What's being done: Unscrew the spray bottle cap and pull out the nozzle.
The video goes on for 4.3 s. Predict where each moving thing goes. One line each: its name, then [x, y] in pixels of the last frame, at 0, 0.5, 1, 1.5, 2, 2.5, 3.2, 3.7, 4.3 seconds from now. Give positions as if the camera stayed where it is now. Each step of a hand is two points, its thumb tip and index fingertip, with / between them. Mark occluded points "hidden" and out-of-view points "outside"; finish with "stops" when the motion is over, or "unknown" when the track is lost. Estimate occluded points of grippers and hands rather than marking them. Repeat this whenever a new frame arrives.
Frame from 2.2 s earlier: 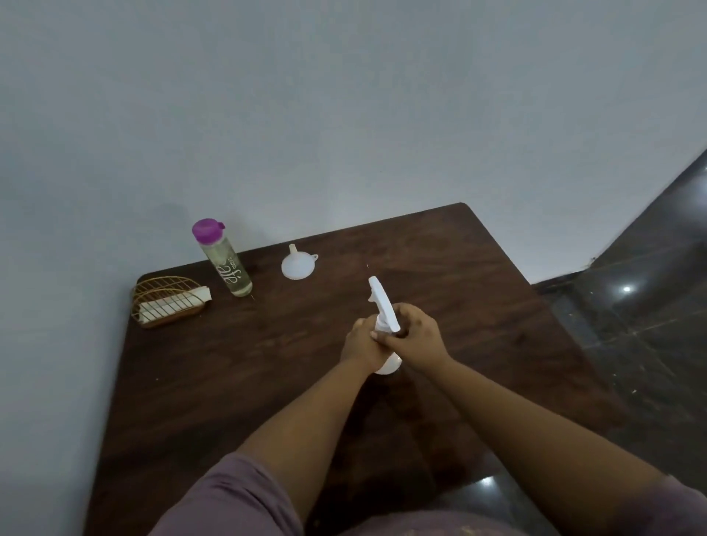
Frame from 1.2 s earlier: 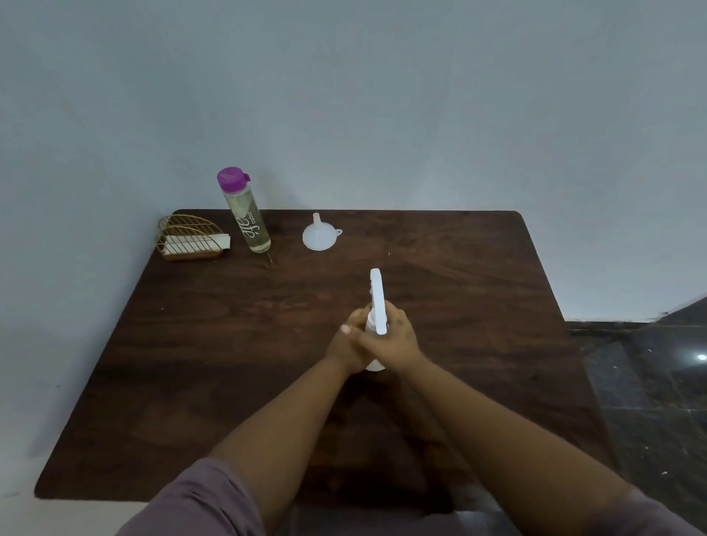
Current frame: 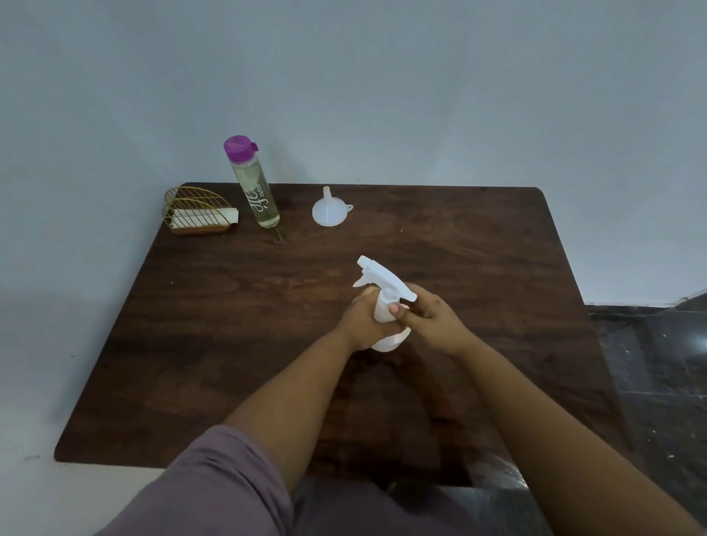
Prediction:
white spray nozzle with tube: [384, 282] [384, 285] [384, 282] [383, 281] [379, 277] [374, 279] [437, 200] [482, 155] [512, 134]
white spray bottle body: [389, 334] [389, 334] [388, 332] [386, 331] [388, 331] [388, 328] [388, 320] [390, 318] [384, 317]
left hand: [409, 320]/[403, 302] [409, 319]/[405, 304] [403, 320]/[401, 307] [403, 315]/[398, 303] [409, 318]/[398, 297] [407, 321]/[388, 291] [410, 321]/[376, 290] [411, 321]/[377, 288] [403, 313]/[369, 288]
right hand: [386, 312]/[383, 292] [383, 306]/[378, 291] [376, 304]/[390, 290] [372, 306]/[390, 280] [373, 301]/[385, 283] [381, 299]/[373, 275] [412, 232]/[416, 208] [444, 188]/[454, 171] [476, 180]/[488, 153]

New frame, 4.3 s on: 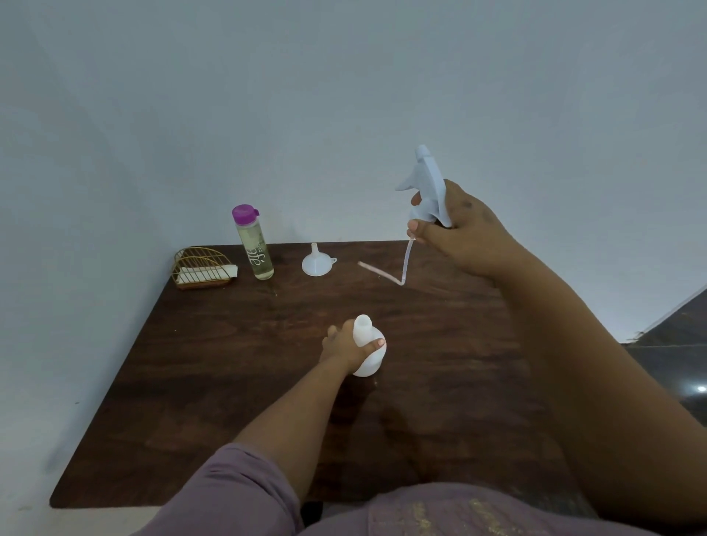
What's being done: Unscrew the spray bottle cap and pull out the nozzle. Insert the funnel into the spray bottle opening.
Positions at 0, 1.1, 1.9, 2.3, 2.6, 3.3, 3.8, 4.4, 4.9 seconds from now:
white spray nozzle with tube: [429, 190] [449, 386] [449, 384] [441, 383] [442, 391] stops
left hand: [383, 339]/[353, 323] [378, 362]/[331, 327] [381, 360]/[341, 317] [375, 359]/[346, 327] [372, 360]/[332, 318] [300, 270]/[278, 252] [296, 254]/[296, 247] [309, 243]/[308, 258] [322, 252]/[319, 252]
right hand: [414, 219]/[420, 203] [433, 402]/[452, 382] [432, 396]/[449, 370] [414, 360]/[427, 342] [394, 339]/[402, 324] [354, 263]/[360, 254] [347, 249]/[346, 245] [327, 254]/[329, 258] [334, 242]/[342, 247]

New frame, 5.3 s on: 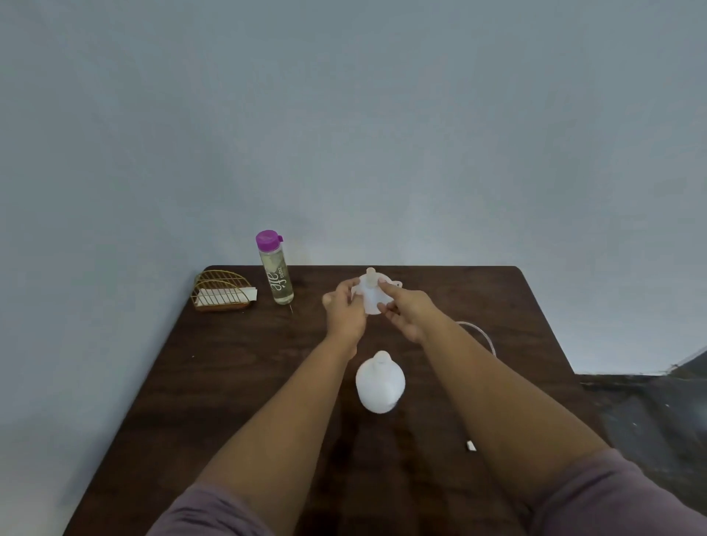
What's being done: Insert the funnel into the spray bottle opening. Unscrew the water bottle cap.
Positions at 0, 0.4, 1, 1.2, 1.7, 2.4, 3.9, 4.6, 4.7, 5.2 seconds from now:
white plastic funnel: [373, 292] [392, 293] [390, 334] [390, 339] [384, 340] [387, 349] stops
clear printed water bottle: [277, 274] [277, 274] [277, 274] [277, 274] [277, 274] [277, 274] [277, 274] [276, 278] [277, 279] [282, 289]
left hand: [359, 289]/[362, 282] [357, 288]/[375, 289] [370, 320]/[378, 319] [367, 326]/[374, 326] [360, 331]/[364, 328] [365, 338]/[369, 337] [282, 278]/[264, 266] [279, 269]/[254, 240] [280, 267]/[267, 246] [285, 276]/[277, 261]
right hand: [378, 283]/[379, 292] [428, 264]/[400, 292] [403, 320]/[393, 321] [403, 326]/[397, 327] [398, 329]/[395, 328] [401, 333]/[400, 331] [320, 278]/[326, 262] [258, 249]/[263, 227] [259, 250]/[261, 231] [263, 263]/[265, 243]

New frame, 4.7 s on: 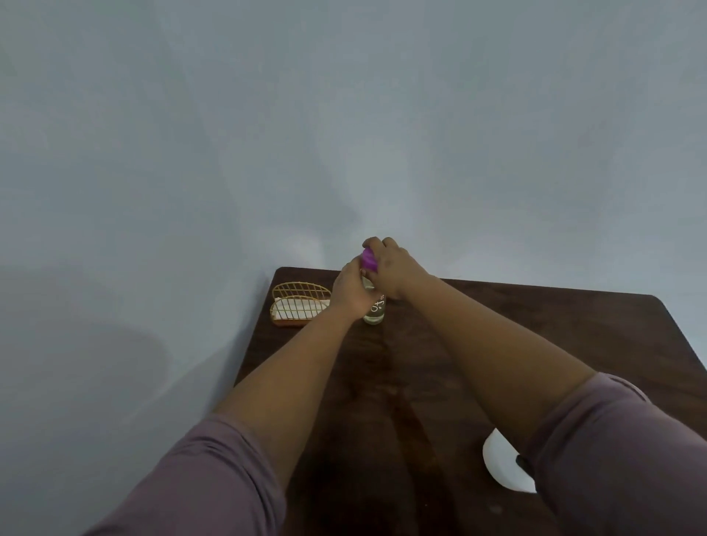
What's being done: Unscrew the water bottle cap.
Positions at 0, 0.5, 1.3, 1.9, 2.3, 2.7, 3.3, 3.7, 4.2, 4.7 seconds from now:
clear printed water bottle: [373, 298] [387, 316] [424, 443] [423, 446] [421, 442] stops
purple bottle cap: [369, 259] [386, 277] [423, 407] hidden hidden hidden [429, 421] [423, 410] stops
left hand: [387, 289]/[368, 260] [399, 306]/[389, 285] [441, 439]/[421, 401] [435, 419]/[428, 389] [429, 421]/[425, 405] [423, 423]/[420, 400] [441, 440]/[431, 397] [431, 436]/[431, 401] [440, 443]/[431, 397] [441, 438]/[425, 396]
right hand: [365, 269]/[366, 243] [379, 291]/[380, 264] [421, 434]/[412, 389] [415, 406]/[408, 392] [400, 391]/[417, 391] [400, 400]/[413, 389] [439, 435]/[415, 402] [409, 426]/[426, 393] [410, 416]/[429, 392] [418, 419]/[426, 388]

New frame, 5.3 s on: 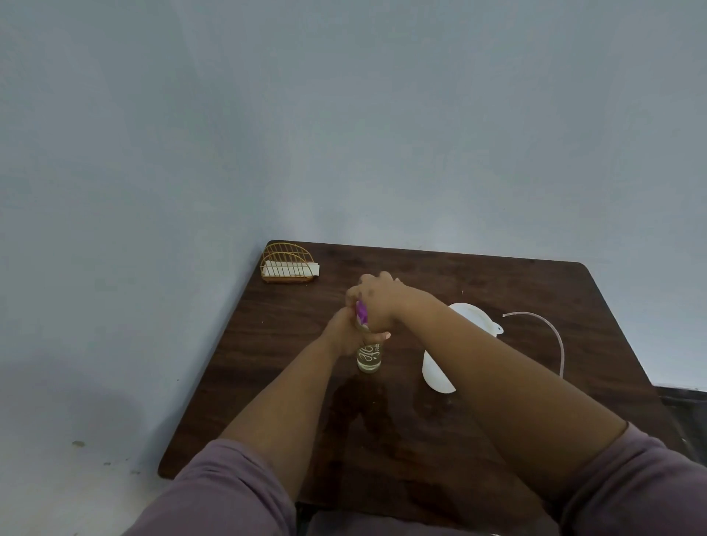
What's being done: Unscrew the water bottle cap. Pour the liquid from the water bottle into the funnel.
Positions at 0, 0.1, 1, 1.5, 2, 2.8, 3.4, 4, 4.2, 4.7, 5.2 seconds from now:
clear printed water bottle: [369, 347] [370, 348] [369, 348] [368, 349] [369, 348] [369, 343] [368, 331] [373, 334] [373, 334] [373, 334] [372, 342]
purple bottle cap: [362, 312] [360, 309] [363, 310] [358, 307] [363, 307] [369, 304] [393, 304] [533, 436] [538, 457] stops
left hand: [386, 338]/[380, 311] [385, 337]/[379, 313] [385, 338]/[380, 311] [384, 338]/[373, 309] [385, 338]/[381, 311] [385, 339]/[381, 316] [390, 339]/[342, 311] [447, 406]/[406, 374] [437, 404]/[396, 374] [399, 349]/[338, 320] [387, 341]/[376, 312]
right hand: [373, 323]/[349, 307] [362, 324]/[344, 298] [373, 326]/[345, 299] [348, 312]/[354, 289] [367, 327]/[348, 292] [370, 320]/[355, 293] [377, 321]/[388, 288] [511, 443]/[543, 439] [517, 469]/[545, 458] [461, 423]/[470, 421] [371, 354]/[390, 313]

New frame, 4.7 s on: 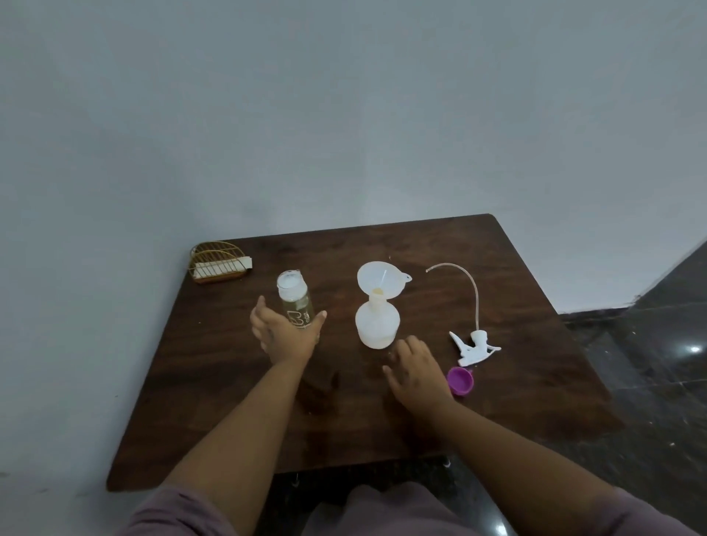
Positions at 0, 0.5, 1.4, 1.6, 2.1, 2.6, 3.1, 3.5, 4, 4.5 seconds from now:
clear printed water bottle: [296, 302] [295, 312] [427, 298] [431, 281] [424, 266] [423, 262] [423, 254] [424, 251] stops
left hand: [322, 314]/[262, 299] [305, 306]/[291, 283] [373, 310]/[342, 259] [393, 316]/[350, 257] [393, 300]/[363, 261] stops
right hand: [385, 366]/[392, 361] [294, 322]/[306, 282] [410, 313]/[418, 283] [421, 300]/[423, 272] [394, 282]/[398, 254] [390, 279]/[391, 252] [394, 273]/[389, 246] stops

